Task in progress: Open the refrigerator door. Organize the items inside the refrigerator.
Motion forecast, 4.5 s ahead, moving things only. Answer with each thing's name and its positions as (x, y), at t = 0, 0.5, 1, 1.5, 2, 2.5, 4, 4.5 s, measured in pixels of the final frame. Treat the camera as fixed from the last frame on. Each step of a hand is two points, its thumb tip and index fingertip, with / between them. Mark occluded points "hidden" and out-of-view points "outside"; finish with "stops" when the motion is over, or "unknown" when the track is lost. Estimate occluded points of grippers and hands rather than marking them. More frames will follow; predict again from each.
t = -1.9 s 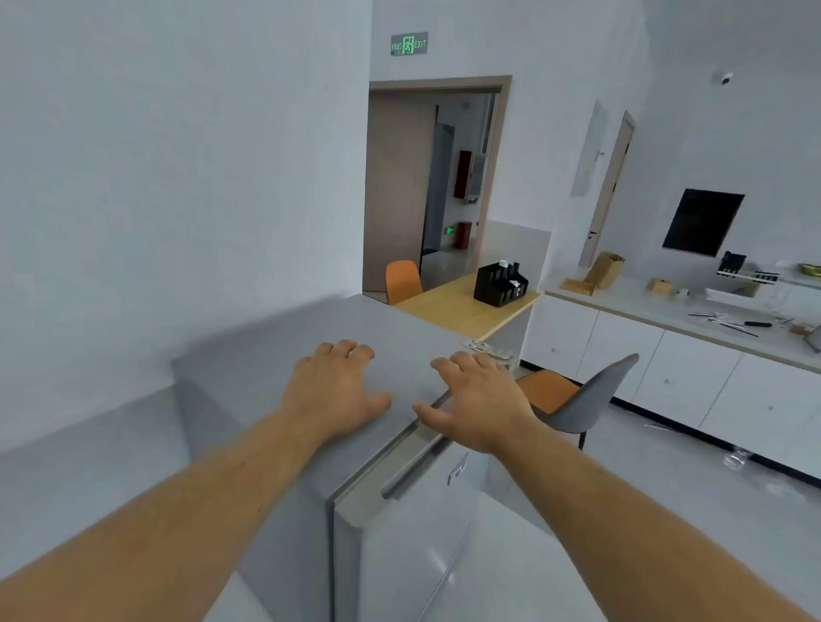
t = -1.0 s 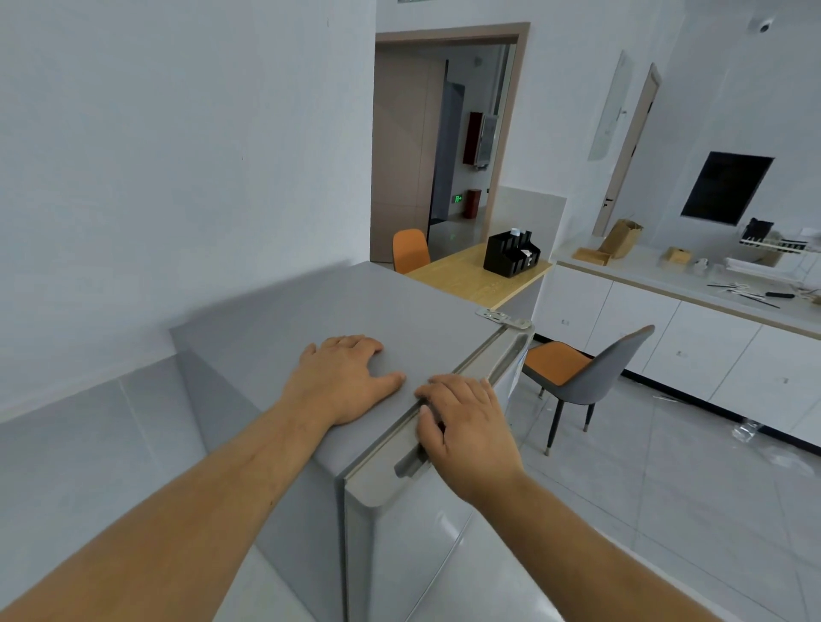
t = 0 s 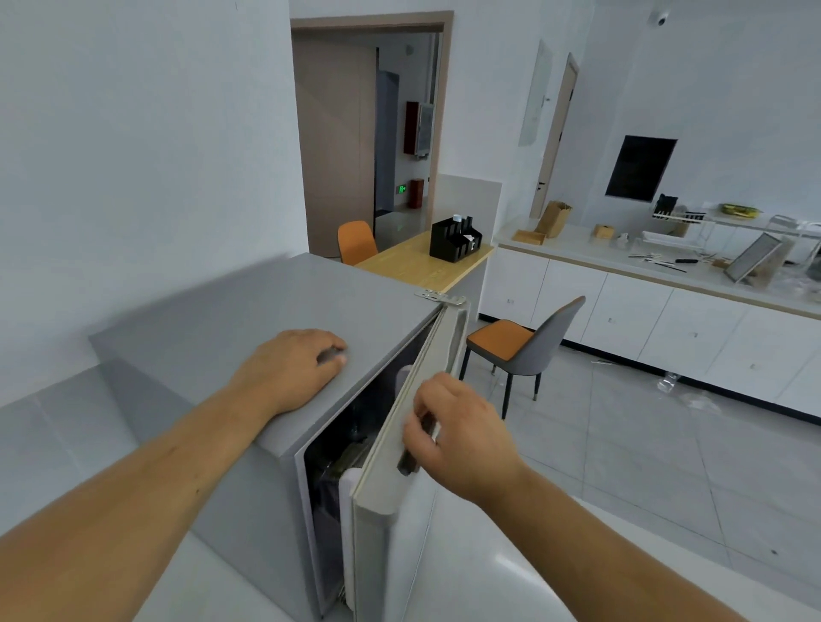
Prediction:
gray refrigerator door: (408, 481) (456, 484) (492, 477) (518, 464) (539, 459) (545, 445) (537, 397) (537, 397)
white snack bag with yellow label: (340, 472) (340, 472) (340, 472) (340, 472) (340, 472) (340, 472) (340, 472) (364, 467)
left hand: (343, 356)/(342, 344) (366, 379)/(378, 359) (364, 380)/(374, 356) (365, 381)/(372, 359) (369, 383)/(375, 358) (371, 381)/(376, 355) (444, 474)/(427, 431) (390, 482)/(366, 447)
right hand: (406, 413)/(419, 424) (447, 405)/(458, 361) (504, 404)/(514, 391) (561, 397)/(580, 392) (597, 394)/(591, 381) (622, 395)/(604, 367) (530, 461)/(518, 430) (402, 459)/(409, 462)

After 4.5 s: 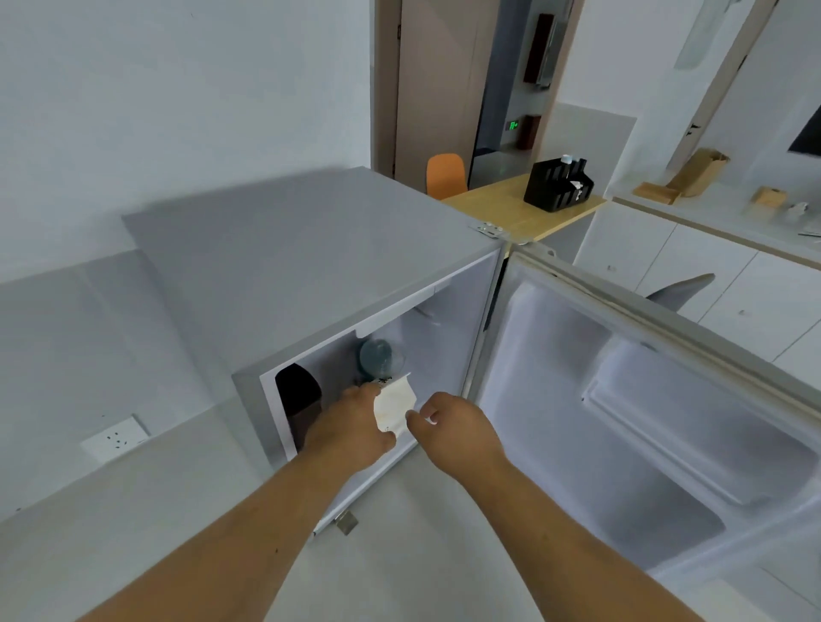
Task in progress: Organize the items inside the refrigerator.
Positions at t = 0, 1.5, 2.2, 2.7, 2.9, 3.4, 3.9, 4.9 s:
white snack bag with yellow label: (393, 405) (401, 397) (419, 379) (408, 355) (405, 352) (397, 360) (404, 352) (404, 352)
wide clear plastic cup: (377, 355) (377, 355) (377, 355) (377, 355) (377, 355) (377, 355) (380, 360) (377, 415)
left hand: (393, 431)/(379, 387) (374, 404)/(370, 398) (422, 390)/(411, 395) (419, 379)/(410, 373) (415, 373)/(405, 369) (354, 363)/(349, 362) (368, 366)/(361, 357) (373, 429)/(376, 420)
right hand: (409, 411)/(419, 416) (386, 391)/(392, 420) (431, 361)/(431, 367) (424, 339)/(424, 344) (421, 337)/(421, 344) (405, 337)/(402, 324) (409, 357)/(398, 348) (386, 407)/(379, 395)

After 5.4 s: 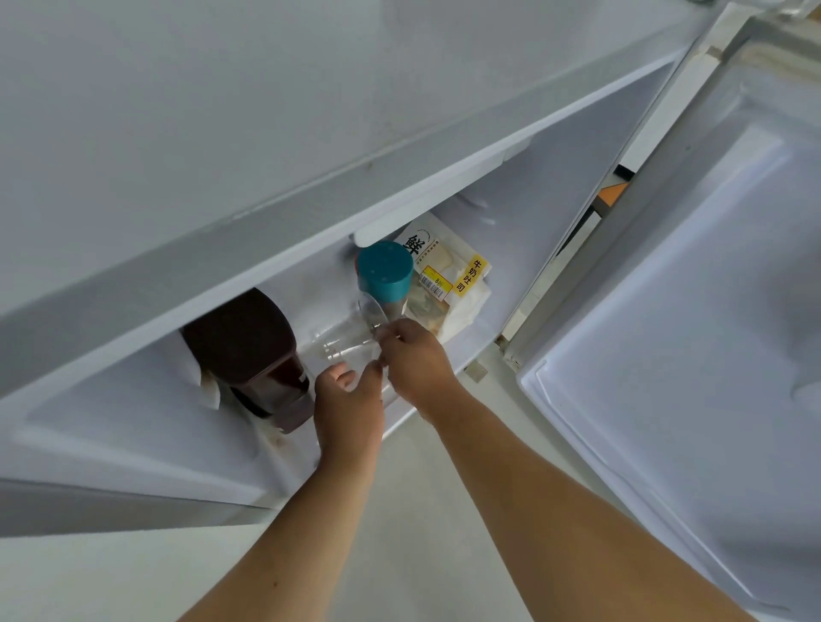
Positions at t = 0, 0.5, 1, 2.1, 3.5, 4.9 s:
wide clear plastic cup: (399, 355) (409, 352) (419, 349) stops
narrow clear plastic cup: (353, 333) (404, 341) (402, 344) hidden hidden (412, 332)
container with dark brown lid: (244, 342) (244, 342) (244, 342) (240, 348) (331, 342) (353, 326)
container with dark brown lid: (290, 410) (290, 410) (290, 410) (290, 410) (290, 410) (266, 375)
left hand: (377, 359)/(354, 360) (433, 353)/(389, 319) (416, 342)/(369, 333) (249, 362)/(313, 361) (350, 376)/(359, 382) unknown
right hand: (389, 334)/(378, 339) (434, 362)/(433, 337) (413, 364)/(440, 317) (273, 309)/(303, 331) (362, 339)/(369, 336) (279, 415)/(233, 342)

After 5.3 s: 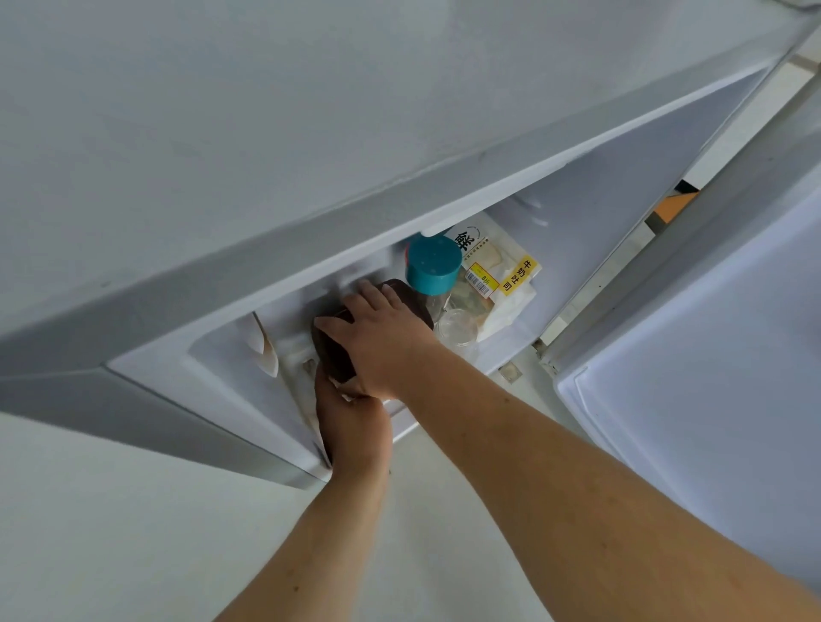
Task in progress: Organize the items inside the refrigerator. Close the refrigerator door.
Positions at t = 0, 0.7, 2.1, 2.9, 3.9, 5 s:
wide clear plastic cup: (458, 336) (454, 334) (531, 404) (653, 538) outside (285, 556)
narrow clear plastic cup: (455, 326) hidden (470, 359) (579, 532) outside (231, 509)
left hand: (347, 365)/(358, 353) (454, 401)/(434, 362) (460, 384)/(457, 338) (556, 565)/(556, 438) outside/(484, 582) (238, 535)/(259, 456)
right hand: (338, 377)/(317, 310) (445, 348)/(455, 299) (524, 418)/(546, 370) (633, 559)/(665, 479) outside (267, 584)/(297, 513)

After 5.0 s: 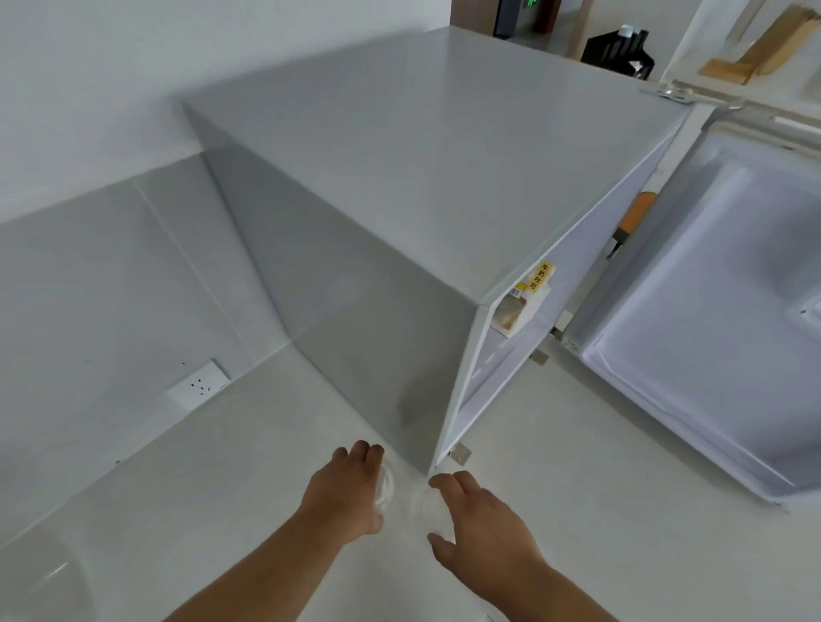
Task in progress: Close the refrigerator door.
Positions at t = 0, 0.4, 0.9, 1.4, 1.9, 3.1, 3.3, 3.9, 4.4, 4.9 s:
gray refrigerator door: (718, 314) (718, 314) (718, 314) (718, 314) (718, 314) (718, 314) (718, 314) (718, 314) (694, 339) (685, 351)
wide clear plastic cup: (431, 510) (402, 502) (391, 499) (394, 499) (398, 502) hidden hidden hidden hidden hidden
narrow clear plastic cup: (381, 485) (368, 470) (363, 471) (365, 472) (363, 473) (425, 530) hidden hidden hidden hidden
left hand: (378, 515)/(374, 453) (367, 500)/(368, 441) (360, 500)/(366, 441) (362, 504)/(367, 443) (372, 498)/(367, 431) (655, 468)/(599, 412) (744, 402)/(657, 344) outside/(738, 95) (647, 165)/(622, 139) (647, 158)/(623, 136)
right hand: (428, 529)/(431, 477) (401, 521)/(405, 475) (390, 518)/(394, 474) (393, 520)/(397, 475) (399, 522)/(405, 475) (654, 467)/(631, 424) (749, 398)/(712, 357) outside outside outside

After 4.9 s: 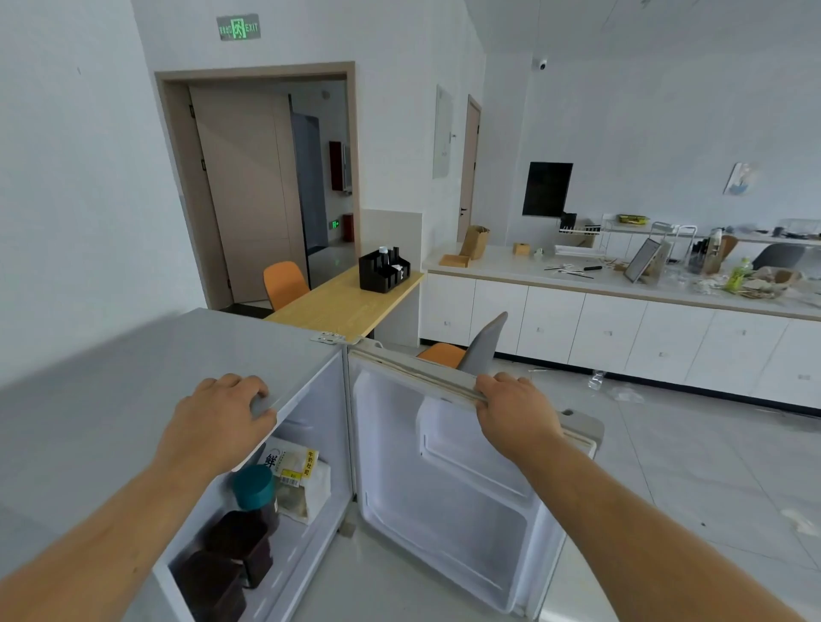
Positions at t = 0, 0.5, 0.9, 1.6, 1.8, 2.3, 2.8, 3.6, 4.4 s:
gray refrigerator door: (455, 475) (439, 491) (418, 501) (354, 508) (331, 510) (313, 514) (288, 530) (260, 537) (275, 511)
left hand: (272, 403)/(262, 392) (270, 403)/(261, 391) (265, 396)/(262, 390) (261, 394)/(263, 389) (261, 395)/(263, 389) (261, 398)/(263, 389) (260, 398)/(266, 390) (264, 407)/(270, 392) (322, 365)/(314, 337)
right hand: (484, 396)/(481, 395) (461, 411)/(465, 423) (417, 431)/(421, 446) (339, 453)/(346, 467) (321, 454)/(334, 473) (296, 451)/(313, 470) (253, 463)/(274, 460) (241, 466)/(257, 457) (322, 389)/(336, 362)

